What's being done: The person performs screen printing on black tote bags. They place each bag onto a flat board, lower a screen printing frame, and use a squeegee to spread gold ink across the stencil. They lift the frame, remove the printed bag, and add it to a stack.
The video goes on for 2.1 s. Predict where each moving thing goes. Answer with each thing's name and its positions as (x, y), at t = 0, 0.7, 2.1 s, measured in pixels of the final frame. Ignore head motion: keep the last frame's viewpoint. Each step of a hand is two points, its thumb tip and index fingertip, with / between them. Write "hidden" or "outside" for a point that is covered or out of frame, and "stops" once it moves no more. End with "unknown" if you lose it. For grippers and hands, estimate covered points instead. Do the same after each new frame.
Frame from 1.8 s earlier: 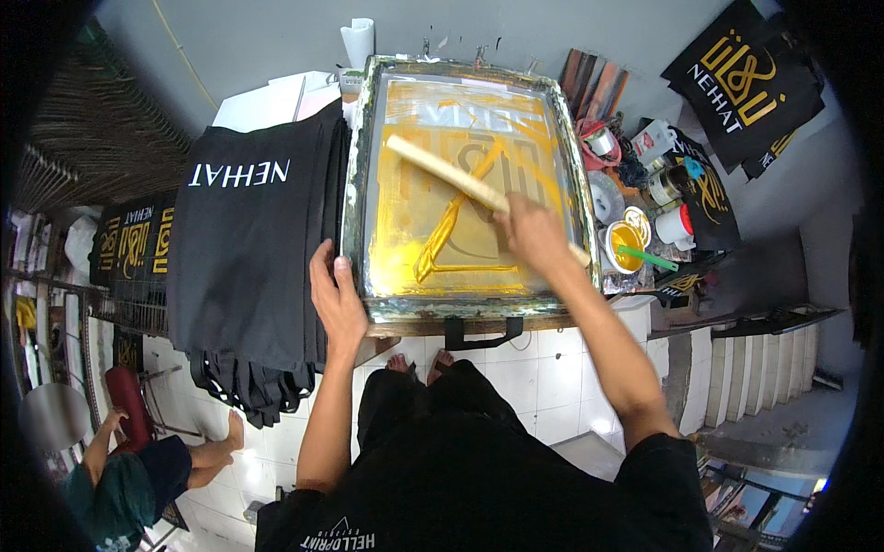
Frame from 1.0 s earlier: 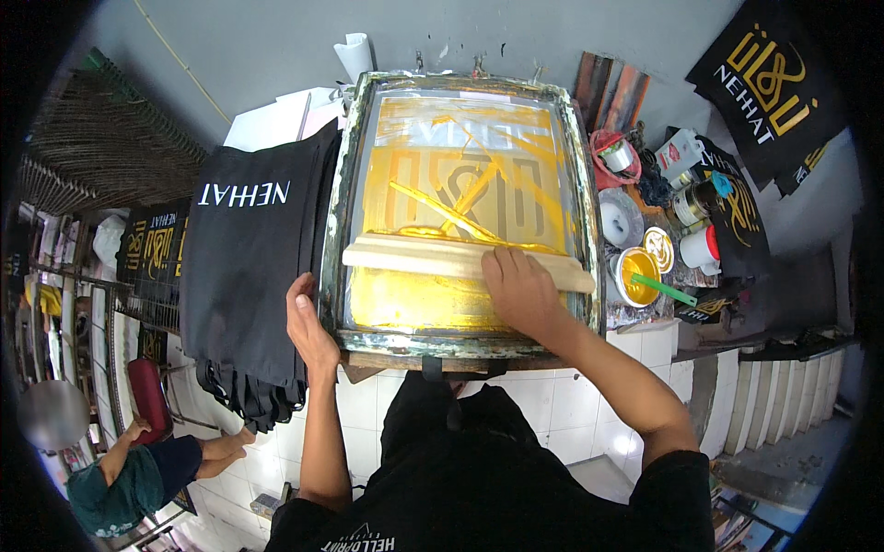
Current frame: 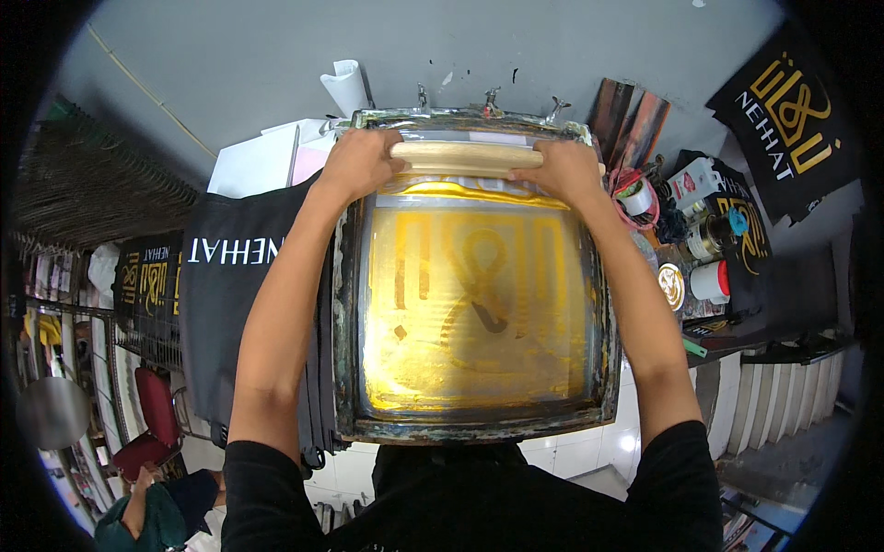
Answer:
wooden squeegee: (472, 157) (466, 256) (515, 165)
screen printing frame: (477, 269) (477, 269) (451, 228)
left hand: (404, 164)/(395, 150) (400, 269)/(390, 252) (254, 432)/(136, 333)
right hand: (516, 176)/(540, 156) (514, 272)/(552, 250) (711, 280)/(742, 258)

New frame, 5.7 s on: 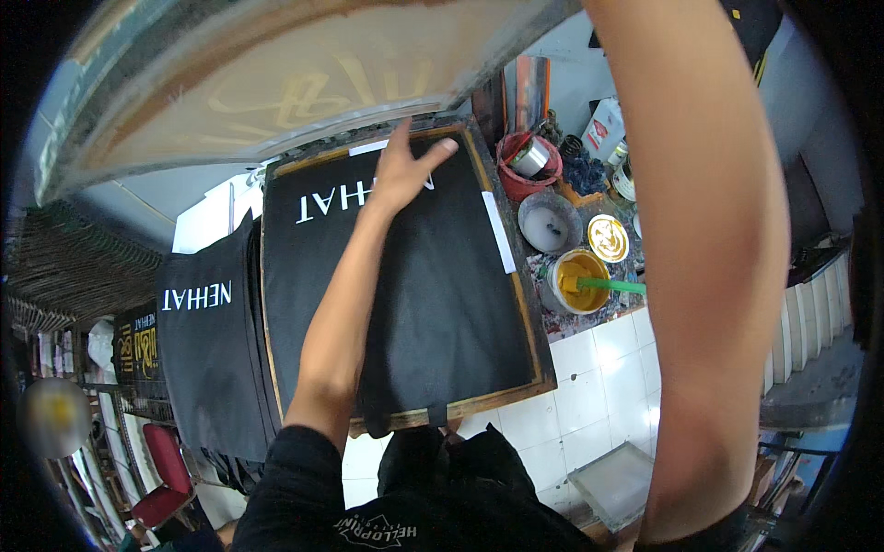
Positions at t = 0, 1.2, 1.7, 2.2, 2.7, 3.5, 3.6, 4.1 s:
wooden squeegee: hidden (377, 361) (356, 180) (356, 168) (352, 213) (350, 184) (345, 194) (351, 170)
screen printing frame: (297, 83) (401, 262) (406, 272) stops
left hand: (448, 149)/(405, 122) (365, 429)/(378, 419) (355, 434)/(379, 422) (278, 236)/(275, 215) (271, 229)/(263, 204) (285, 203)/(284, 192) (281, 217)/(279, 206) (294, 193)/(287, 186)
right hand: outside (421, 370)/(440, 350) (392, 191)/(408, 159) (393, 172)/(407, 148) (408, 218)/(412, 198) (374, 200)/(417, 174) (374, 209)/(413, 179) (379, 180)/(415, 157)

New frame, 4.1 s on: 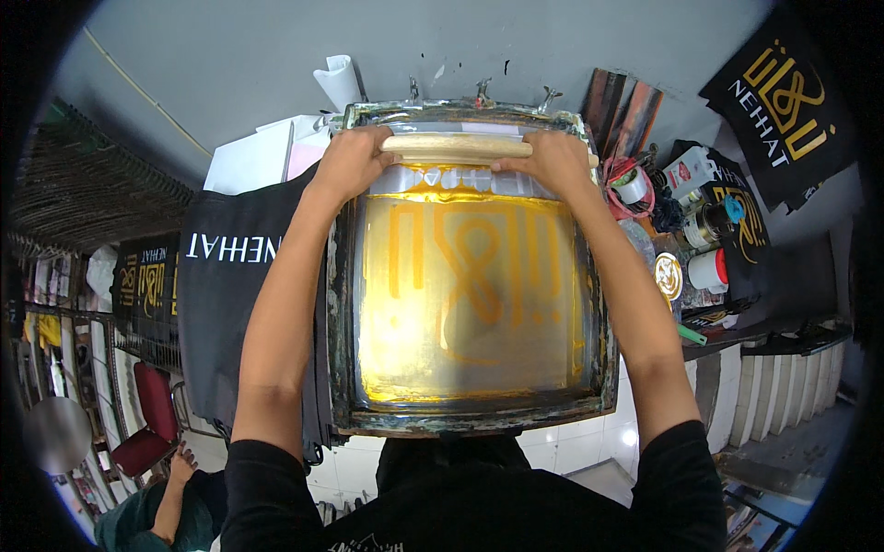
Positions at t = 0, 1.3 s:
wooden squeegee: (467, 149) (470, 397)
left hand: (394, 157)/(385, 147) (377, 417)/(381, 393)
right hand: (496, 170)/(533, 154) (524, 406)/(541, 384)

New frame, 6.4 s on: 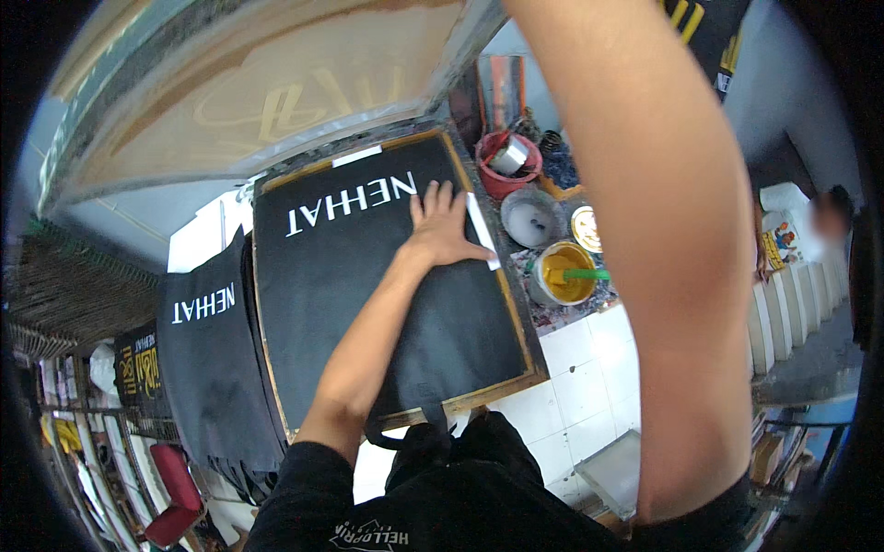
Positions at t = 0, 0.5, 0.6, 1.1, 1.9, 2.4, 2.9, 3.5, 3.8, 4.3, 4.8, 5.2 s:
wooden squeegee: hidden (364, 352) (376, 349) (388, 382) (330, 156) (331, 154) stops
screen printing frame: (269, 83) (371, 270) (373, 270) (379, 270) (379, 273) (377, 276) (378, 282) (372, 274) stops
white tub of gold ink: (565, 273) (565, 273) (565, 273) (565, 273) (565, 273) (565, 273) (565, 273) (579, 268) (525, 296) (412, 335) (349, 338) (334, 299)
green spatula: (583, 275) (583, 275) (583, 275) (583, 275) (583, 275) (583, 275) (583, 275) (624, 251) (580, 245) (445, 304) (384, 326) (395, 275)
left hand: (492, 263)/(462, 192) (340, 424)/(357, 427) (357, 423)/(371, 421) (364, 430)/(377, 421) (354, 431)/(383, 425) (329, 426)/(356, 433) (370, 365)/(390, 373) (550, 309)/(534, 252) (528, 362)/(494, 259) (426, 387)/(368, 308) (363, 382)/(301, 317) (352, 346)/(298, 277)
right hand: outside (417, 360)/(431, 340) (421, 357)/(430, 336) (436, 385)/(440, 363) (369, 156)/(377, 132) (361, 134)/(365, 110) (572, 352)/(591, 316) (561, 305)/(584, 264) (574, 353)/(555, 297) (510, 275)/(494, 261) (420, 299)/(444, 302) (431, 258)/(446, 274)

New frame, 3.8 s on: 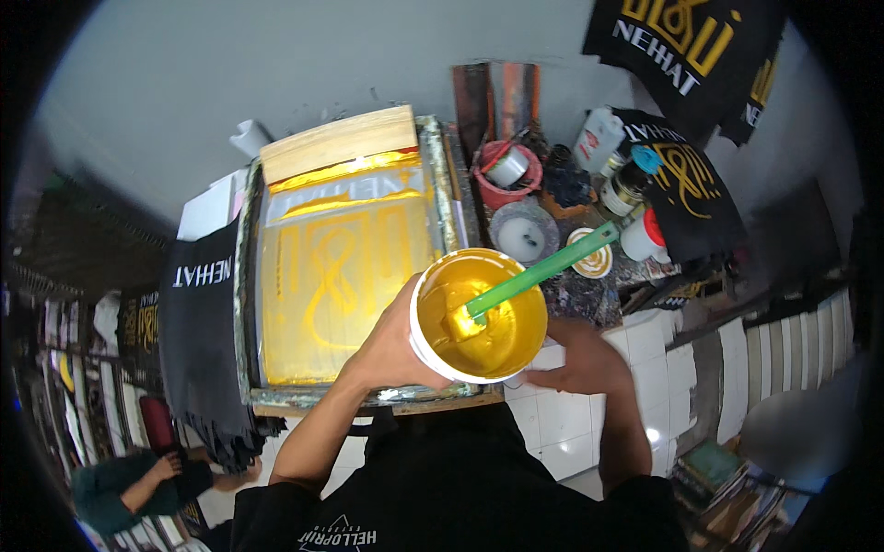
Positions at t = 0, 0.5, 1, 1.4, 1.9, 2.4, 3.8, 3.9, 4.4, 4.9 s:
white tub of gold ink: (478, 316) (363, 335) (309, 327) (300, 289) (290, 263) (270, 275) (259, 293) (254, 295) (284, 283) (286, 292)
green spatula: (536, 275) (361, 318) (327, 324) (343, 278) (402, 176) (321, 236) (346, 209) (323, 218) (282, 283) (311, 303)
left hand: (466, 383)/(453, 274) (371, 385)/(326, 303) (321, 369)/(272, 301) (314, 334)/(276, 264) (305, 299)/(270, 247) (284, 313)/(240, 262) (283, 332)/(233, 280) (280, 330)/(228, 286) (307, 321)/(250, 269) (311, 331)/(249, 276)
right hand: (523, 382)/(514, 321) (446, 296)/(428, 281) (374, 302)/(398, 308) (392, 264)/(406, 282) (457, 189)/(464, 193) (375, 266)/(374, 250) (391, 224)/(392, 206) (364, 247)/(363, 227) (371, 296)/(364, 276) (385, 307)/(375, 305)

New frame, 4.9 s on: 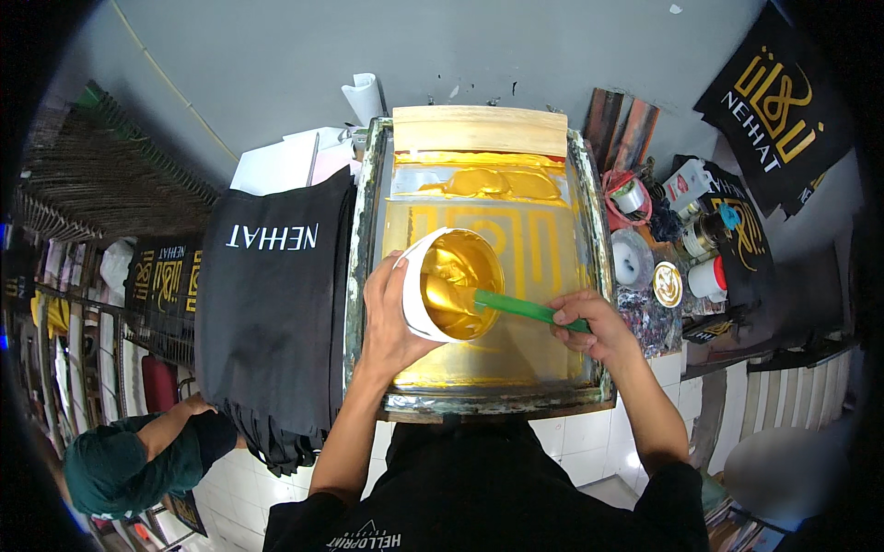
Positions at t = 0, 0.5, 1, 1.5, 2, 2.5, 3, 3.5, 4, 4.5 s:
wooden squeegee: (479, 131) (479, 131) (479, 131) (479, 131) (479, 131) (467, 131) (486, 145) (475, 166) (471, 192) (470, 275)
white tub of gold ink: (453, 286) (437, 272) (383, 316) (522, 290) (671, 317) (639, 322) (642, 313) stops
green spatula: (518, 306) (533, 216) (418, 221) (616, 305) (718, 322) (683, 330) stops
left hand: (458, 330)/(408, 259) (459, 320)/(411, 248) (414, 364)/(337, 301) (522, 337)/(489, 255) (640, 344)/(655, 271) (407, 126)/(401, 100) (412, 144)/(406, 127) (412, 168)/(407, 155) (403, 195)/(397, 181) (400, 285)/(393, 266)
right hand: (560, 316)/(540, 312) (587, 242)/(574, 247) (442, 264)/(445, 251) (648, 329)/(630, 297) (653, 345)/(677, 316) (618, 338)/(645, 323) (636, 238)/(656, 211) (520, 179)/(532, 162) (492, 210)/(528, 194) (502, 288)/(538, 271)

